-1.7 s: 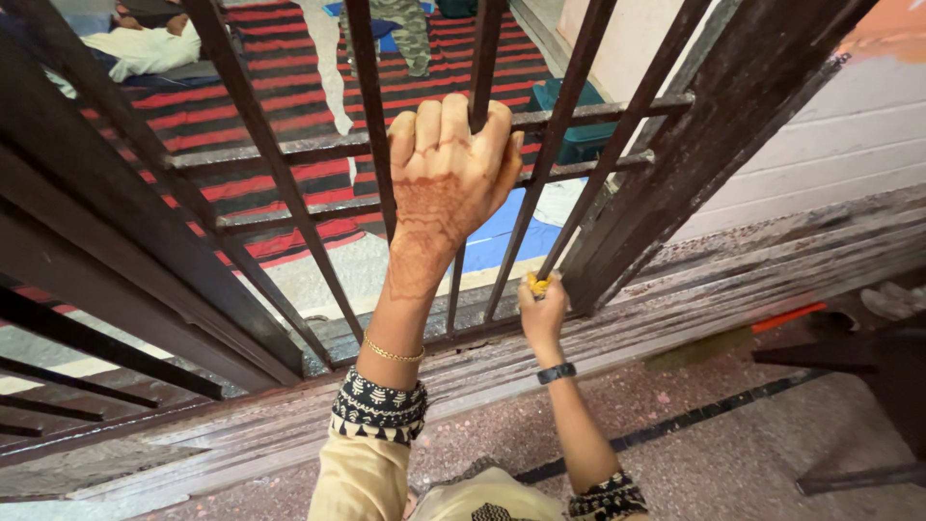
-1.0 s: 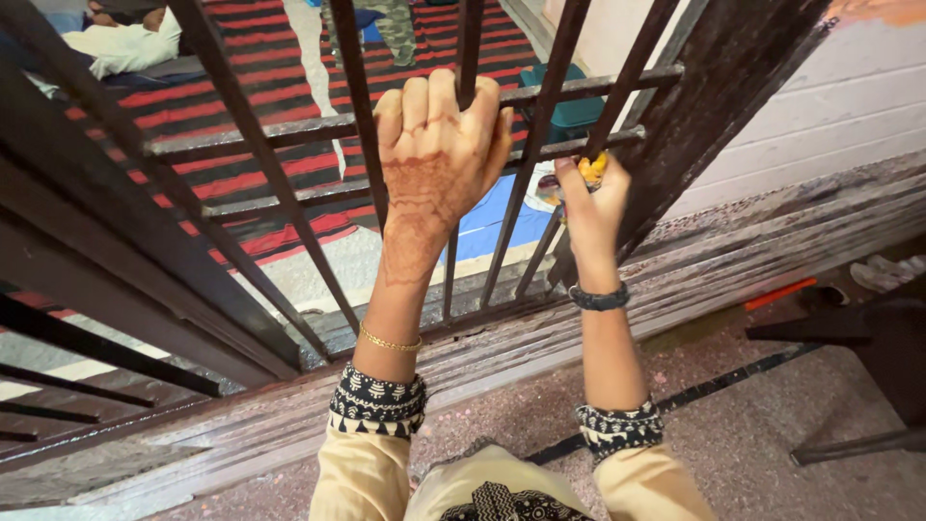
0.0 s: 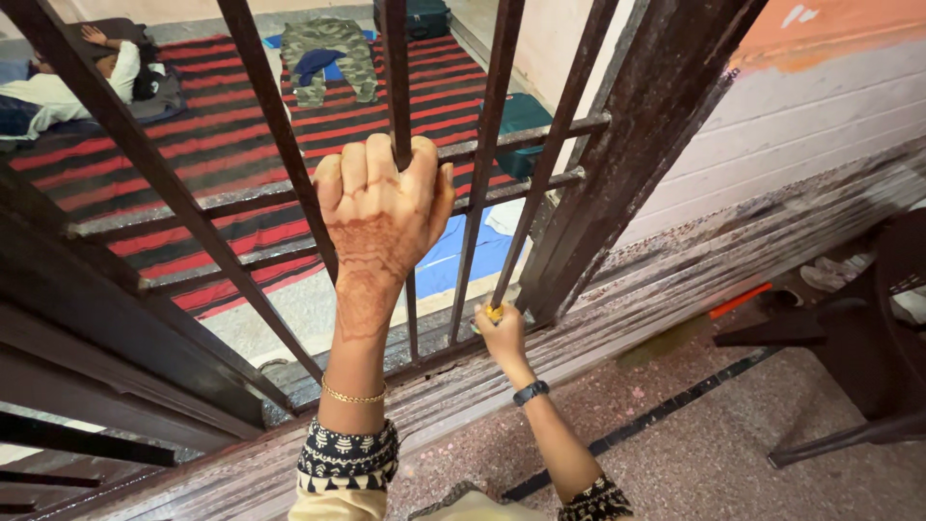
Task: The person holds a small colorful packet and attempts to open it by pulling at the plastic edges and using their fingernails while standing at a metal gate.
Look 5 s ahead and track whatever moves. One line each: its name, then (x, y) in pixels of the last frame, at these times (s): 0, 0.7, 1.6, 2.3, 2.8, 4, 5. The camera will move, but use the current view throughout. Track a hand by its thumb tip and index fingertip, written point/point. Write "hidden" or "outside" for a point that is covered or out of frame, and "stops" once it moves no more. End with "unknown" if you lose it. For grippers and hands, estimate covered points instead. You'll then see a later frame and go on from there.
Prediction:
small yellow patterned cloth: (492, 314) (533, 223) (492, 307) (507, 270) (490, 324) (458, 357) (394, 372)
right hand: (478, 305)/(484, 313) (506, 214)/(507, 222) (475, 295)/(481, 302) (488, 260)/(495, 267) (475, 320)/(484, 313) (459, 361)/(459, 344) (385, 394)/(397, 372)

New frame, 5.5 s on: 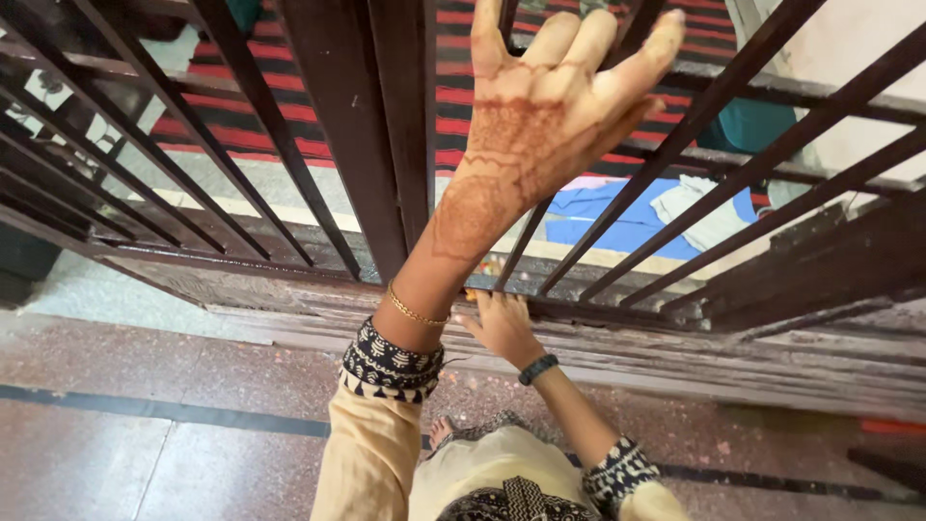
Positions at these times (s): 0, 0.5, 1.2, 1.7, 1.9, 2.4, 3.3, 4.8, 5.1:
small yellow patterned cloth: (475, 292) (584, 309) (501, 306) (507, 300) hidden hidden (480, 302) (541, 317) (550, 311)
left hand: (646, 60)/(674, 25) (603, 58)/(627, 52) (603, 55)/(626, 51) (589, 53)/(618, 35) (598, 54)/(624, 34) (602, 58)/(637, 40) (601, 71)/(648, 26) (584, 77)/(635, 36) (570, 72)/(623, 40)
right hand: (461, 319)/(476, 288) (570, 326)/(597, 317) (495, 326)/(511, 300) (485, 328)/(509, 301) (467, 319)/(476, 300) (439, 318)/(448, 278) (465, 321)/(483, 290) (520, 336)/(551, 304) (527, 329)/(559, 303)

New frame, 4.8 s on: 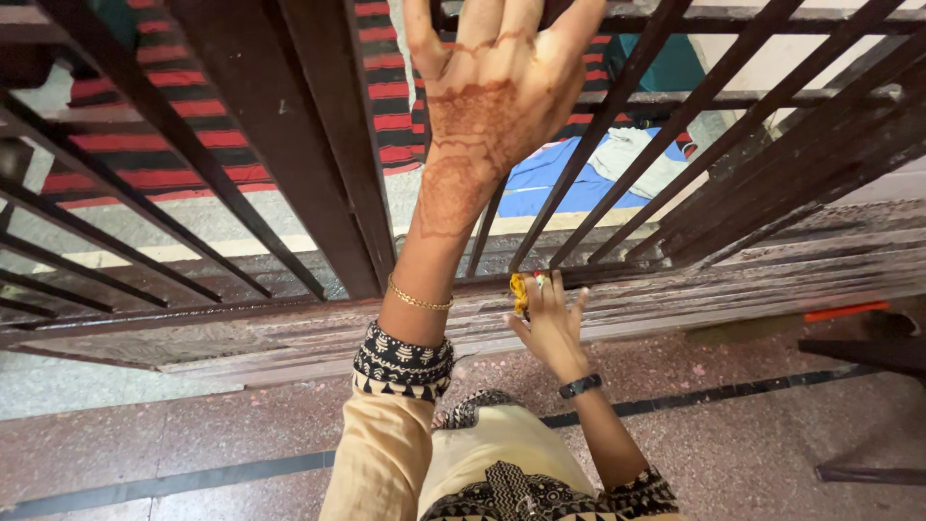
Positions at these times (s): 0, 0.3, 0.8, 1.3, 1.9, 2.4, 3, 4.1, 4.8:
small yellow patterned cloth: (521, 291) (528, 284) (537, 275) (578, 269) (529, 277) (488, 283) (617, 265) (464, 291) (568, 277)
right hand: (506, 314)/(528, 277) (510, 306)/(534, 274) (523, 287)/(544, 279) (571, 279)/(582, 280) (444, 304)/(447, 288) (499, 288)/(499, 273) (615, 277)/(624, 263) (469, 305)/(471, 279) (569, 288)/(570, 281)

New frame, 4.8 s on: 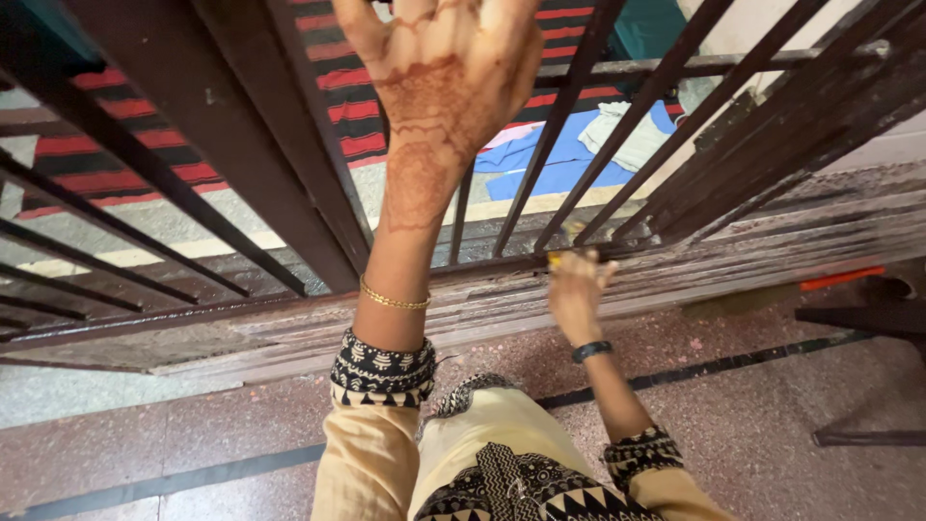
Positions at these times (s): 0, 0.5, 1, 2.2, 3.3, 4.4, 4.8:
small yellow patterned cloth: (557, 259) (434, 269) (424, 268) (450, 285) (465, 279) (449, 284) (444, 286)
left hand: (500, 8)/outside (487, 22)/outside (478, 23)/outside outside outside outside (508, 10)/outside
right hand: (559, 270)/(560, 262) (440, 282)/(441, 273) (427, 291)/(432, 273) (443, 305)/(448, 268) (476, 291)/(474, 264) (440, 294)/(437, 281) (452, 282)/(443, 269)

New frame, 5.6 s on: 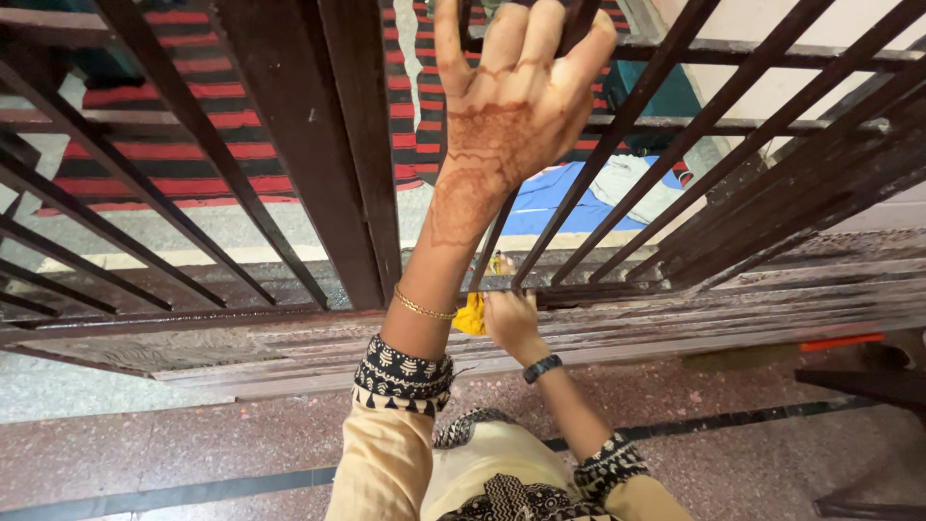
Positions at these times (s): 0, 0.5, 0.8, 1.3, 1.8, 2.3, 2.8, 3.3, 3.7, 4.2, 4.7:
small yellow patterned cloth: (473, 311) (491, 315) (525, 308) (505, 310) (464, 305) (462, 313) (460, 320) (458, 328) (466, 308) (479, 308) (475, 308)
left hand: (567, 60)/(589, 29) (563, 59)/(583, 32) (559, 64)/(583, 31) (561, 68)/(587, 23) (571, 64)/(593, 24) (575, 46)/(594, 20) (569, 52)/(595, 18) (559, 49)/(584, 19) (548, 47)/(581, 21) (556, 37)/(575, 29) (569, 42)/(586, 25)
right hand: (487, 299)/(489, 297) (510, 301)/(512, 299) (545, 295)/(545, 296) (510, 301)/(526, 293) (461, 314)/(470, 302) (439, 330)/(438, 299) (439, 334)/(437, 308) (445, 331)/(453, 302) (464, 311)/(483, 309) (490, 295)/(494, 306) (487, 295)/(493, 305)

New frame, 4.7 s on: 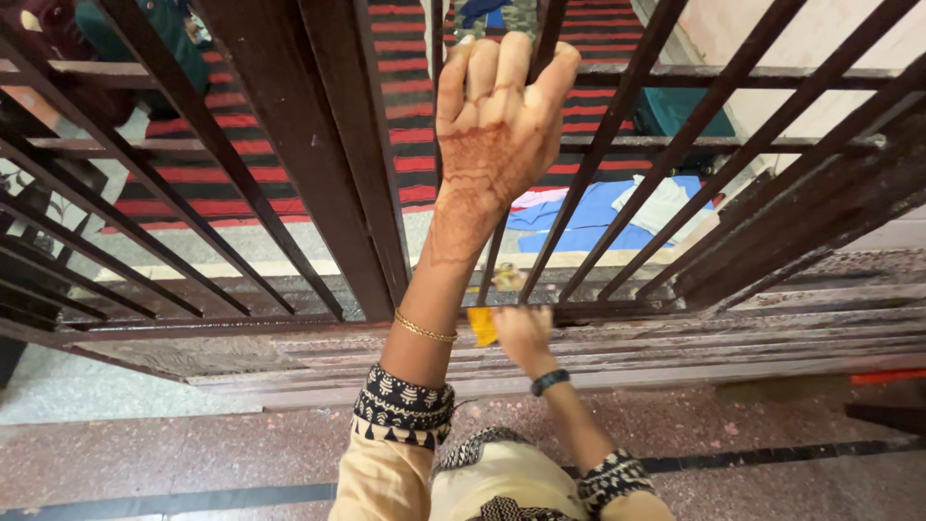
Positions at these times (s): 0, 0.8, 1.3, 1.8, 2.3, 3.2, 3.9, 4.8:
small yellow patterned cloth: (485, 323) (554, 320) (535, 322) (516, 324) (581, 354) (530, 317) (504, 288) (491, 283)
left hand: (546, 72)/(560, 57) (542, 86)/(563, 60) (537, 81)/(563, 55) (544, 75)/(568, 47) (535, 88)/(559, 50) (531, 88)/(559, 50) (524, 84)/(564, 44) (524, 81)/(556, 42)
right hand: (496, 310)/(503, 321) (569, 312)/(573, 321) (461, 320)/(465, 324) (527, 319)/(531, 310) (584, 346)/(596, 330) (517, 333)/(523, 310) (468, 331)/(468, 307) (432, 342)/(431, 304)

